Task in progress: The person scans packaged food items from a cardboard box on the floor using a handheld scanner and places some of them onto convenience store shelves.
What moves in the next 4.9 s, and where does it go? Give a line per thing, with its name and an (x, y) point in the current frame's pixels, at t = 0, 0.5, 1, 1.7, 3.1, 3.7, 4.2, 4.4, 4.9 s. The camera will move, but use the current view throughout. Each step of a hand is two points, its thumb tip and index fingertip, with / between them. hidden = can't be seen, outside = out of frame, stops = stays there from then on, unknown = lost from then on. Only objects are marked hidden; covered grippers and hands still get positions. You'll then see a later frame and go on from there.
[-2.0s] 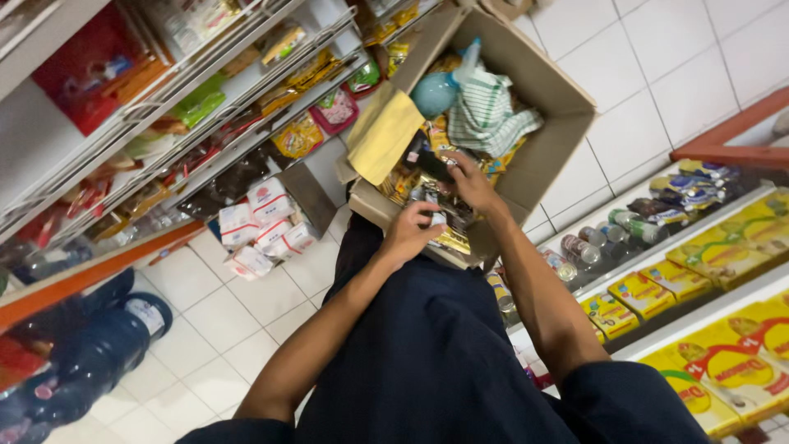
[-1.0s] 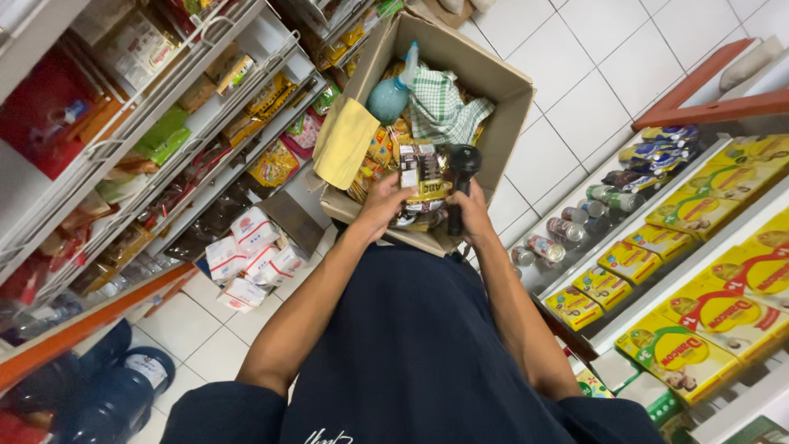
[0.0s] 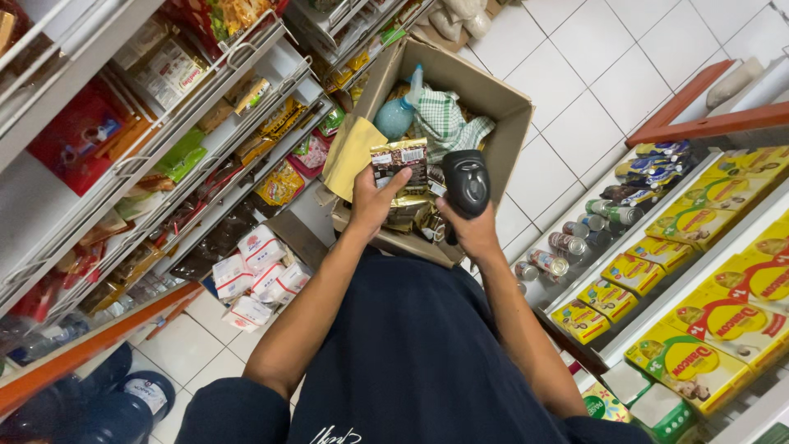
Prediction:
black handheld barcode scanner: (466, 184) (455, 185) (479, 177) (431, 204) (436, 193) (445, 187) (471, 188) (481, 181) (482, 175)
brown and gold coffee sachet strip: (402, 170) (404, 181) (420, 196) (394, 168) (393, 161) (391, 172) (408, 179) (416, 189) (419, 188)
left hand: (408, 172)/(401, 159) (409, 184)/(405, 170) (417, 189)/(416, 179) (394, 168)/(393, 153) (378, 165)/(379, 160) (371, 162)/(375, 160) (397, 183)/(385, 161) (412, 205)/(407, 177) (413, 194)/(412, 174)
right hand: (438, 202)/(446, 195) (427, 200)/(441, 190) (443, 189)/(455, 178) (407, 221)/(414, 217) (409, 208)/(416, 207) (413, 203)/(422, 196) (433, 196)/(443, 187) (442, 192)/(454, 180) (443, 186)/(454, 175)

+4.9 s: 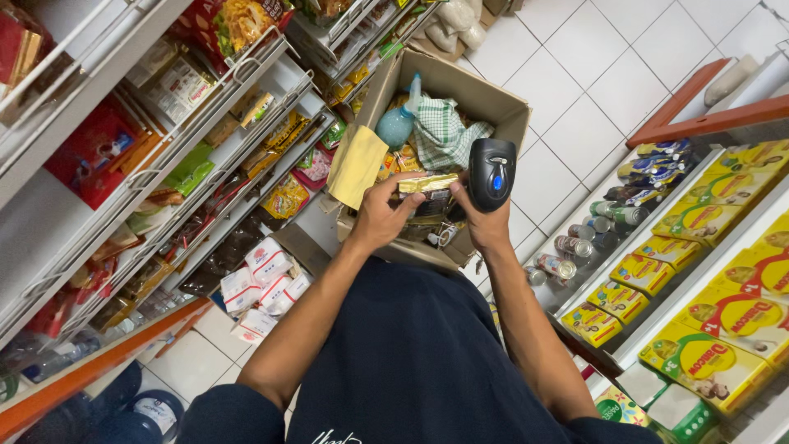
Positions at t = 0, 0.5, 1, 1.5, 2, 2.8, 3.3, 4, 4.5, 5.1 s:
black handheld barcode scanner: (491, 174) (502, 179) (506, 185) (505, 172) (504, 169) (436, 210) (464, 195) (466, 175) (443, 204) (472, 186)
brown and gold coffee sachet strip: (428, 189) (437, 181) (433, 195) (432, 195) (435, 199) (397, 162) (403, 164) (408, 176) (411, 168) (422, 181)
left hand: (423, 194)/(421, 175) (422, 184)/(411, 177) (417, 178)/(409, 179) (426, 201)/(425, 175) (434, 209)/(429, 176) (400, 173)/(390, 151) (400, 157)/(402, 144) (400, 177)/(381, 139) (403, 174)/(388, 138) (409, 163)/(407, 149)
right hand: (451, 187)/(462, 175) (462, 186)/(471, 172) (458, 196)/(476, 179) (460, 185)/(473, 174) (463, 179)/(472, 172) (409, 230)/(416, 229) (424, 203)/(436, 191) (435, 190)/(441, 187) (418, 220)/(422, 211) (439, 204)/(450, 189)

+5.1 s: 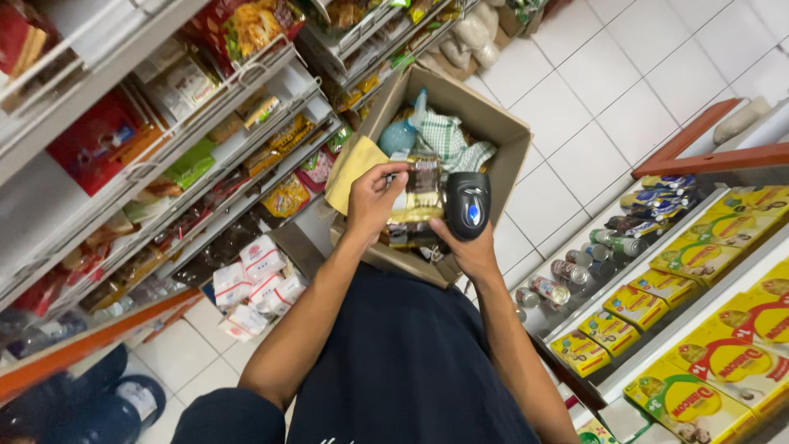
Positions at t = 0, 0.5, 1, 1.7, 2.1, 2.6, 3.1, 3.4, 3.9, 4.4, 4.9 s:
black handheld barcode scanner: (467, 205) (491, 181) (471, 185) (451, 193) (434, 190) (415, 206) (380, 243) (404, 222) (428, 197) (445, 144) (439, 207)
brown and gold coffee sachet strip: (418, 195) (432, 197) (423, 206) (395, 228) (379, 232) (361, 233) (344, 198) (338, 188) (376, 197) (401, 206) (364, 191)
green and white checkered cloth: (448, 141) (448, 141) (448, 141) (448, 141) (448, 141) (448, 141) (448, 141) (448, 141) (448, 141) (438, 130) (398, 199)
left hand: (407, 177)/(406, 162) (437, 208)/(427, 191) (414, 194)/(416, 200) (379, 206)/(381, 191) (362, 204)/(373, 204) (362, 232)/(357, 205) (347, 207)/(338, 186) (337, 192)/(329, 178) (391, 210)/(365, 187) (403, 215)/(377, 192) (406, 216)/(397, 199)
right hand: (433, 219)/(446, 205) (459, 203)/(468, 182) (441, 206)/(450, 190) (412, 211)/(427, 191) (398, 207)/(414, 193) (382, 218)/(398, 211) (358, 267)/(370, 253) (382, 248)/(389, 233) (414, 220)/(420, 207) (433, 153)/(439, 150) (435, 215)/(438, 184)

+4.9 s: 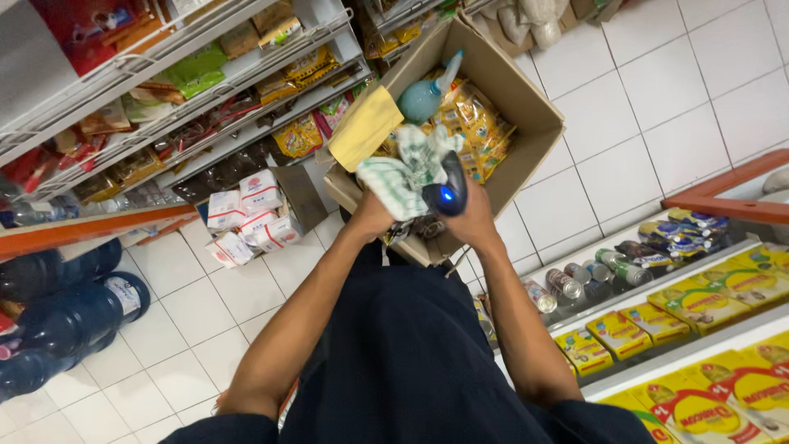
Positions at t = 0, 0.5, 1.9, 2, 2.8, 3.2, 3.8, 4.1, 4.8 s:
black handheld barcode scanner: (446, 192) (414, 201) (415, 129) (370, 119) (323, 131) (204, 110) outside hidden hidden
brown and gold coffee sachet strip: (375, 149) (337, 115) (297, 165) (287, 170) (276, 202) (158, 167) outside hidden hidden
green and white checkered cloth: (407, 170) (382, 166) (359, 146) (325, 113) (127, 145) stops
left hand: (410, 189)/(407, 169) (341, 143)/(336, 121) (277, 173)/(276, 153) (267, 179)/(265, 162) (244, 217)/(245, 204) (98, 176)/(117, 142) outside unknown
right hand: (439, 200)/(454, 168) (400, 217)/(411, 190) (387, 154)/(401, 142) (365, 145)/(376, 119) (304, 154)/(307, 145) (179, 151)/(189, 126) outside unknown

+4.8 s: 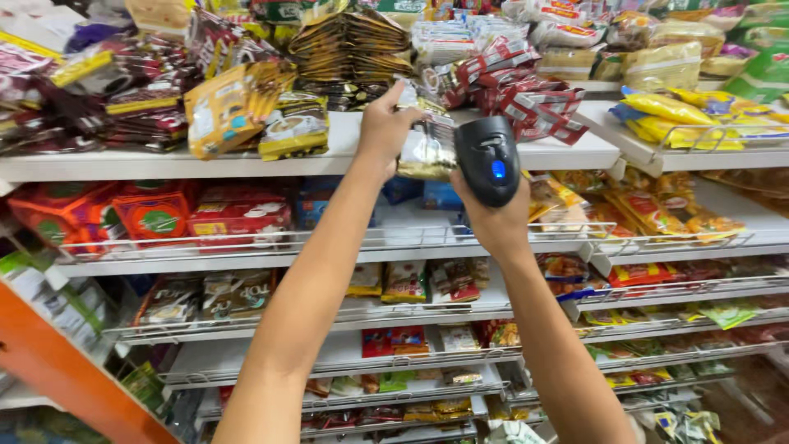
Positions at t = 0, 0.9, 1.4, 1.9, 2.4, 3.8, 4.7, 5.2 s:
black handheld barcode scanner: (487, 160) (400, 155) (399, 163) (401, 150) (411, 142) (397, 78) (349, 84) (328, 81)
brown and gold coffee sachet strip: (428, 136) (365, 110) (351, 114) (346, 114) (357, 115) (330, 53) (289, 81) (275, 80)
left hand: (423, 107)/(407, 76) (373, 172)/(364, 127) (362, 183)/(347, 139) (357, 180)/(352, 146) (361, 161)/(361, 122) (312, 48)/(320, 1) (294, 124)/(296, 91) (278, 111)/(286, 89)
right hand: (454, 176)/(468, 162) (392, 180)/(397, 154) (373, 182)/(381, 160) (377, 171)/(389, 147) (385, 156)/(386, 149) (364, 100)/(372, 58) (318, 104)/(321, 86) (305, 93)/(305, 84)

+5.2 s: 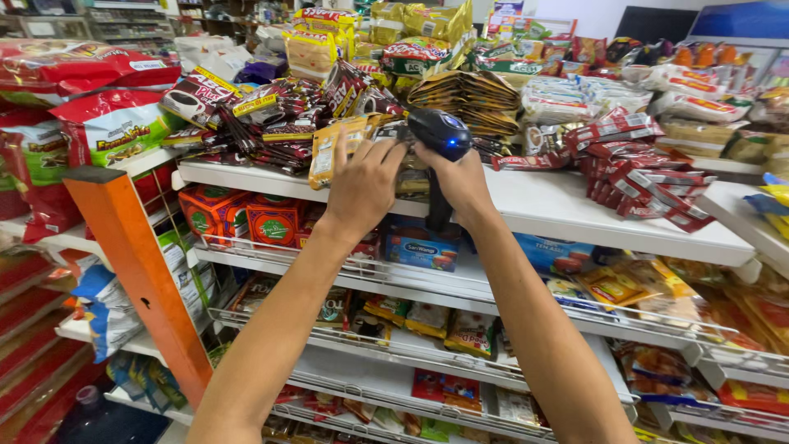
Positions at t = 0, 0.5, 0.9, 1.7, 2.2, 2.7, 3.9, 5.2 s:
black handheld barcode scanner: (439, 142) (527, 212) outside outside outside outside outside hidden
brown and gold coffee sachet strip: (397, 138) (407, 168) hidden hidden hidden hidden hidden hidden
left hand: (393, 164)/(403, 146) (455, 247)/(459, 224) outside outside outside outside outside outside
right hand: (418, 151)/(419, 142) (495, 213)/(499, 196) outside outside outside outside outside outside

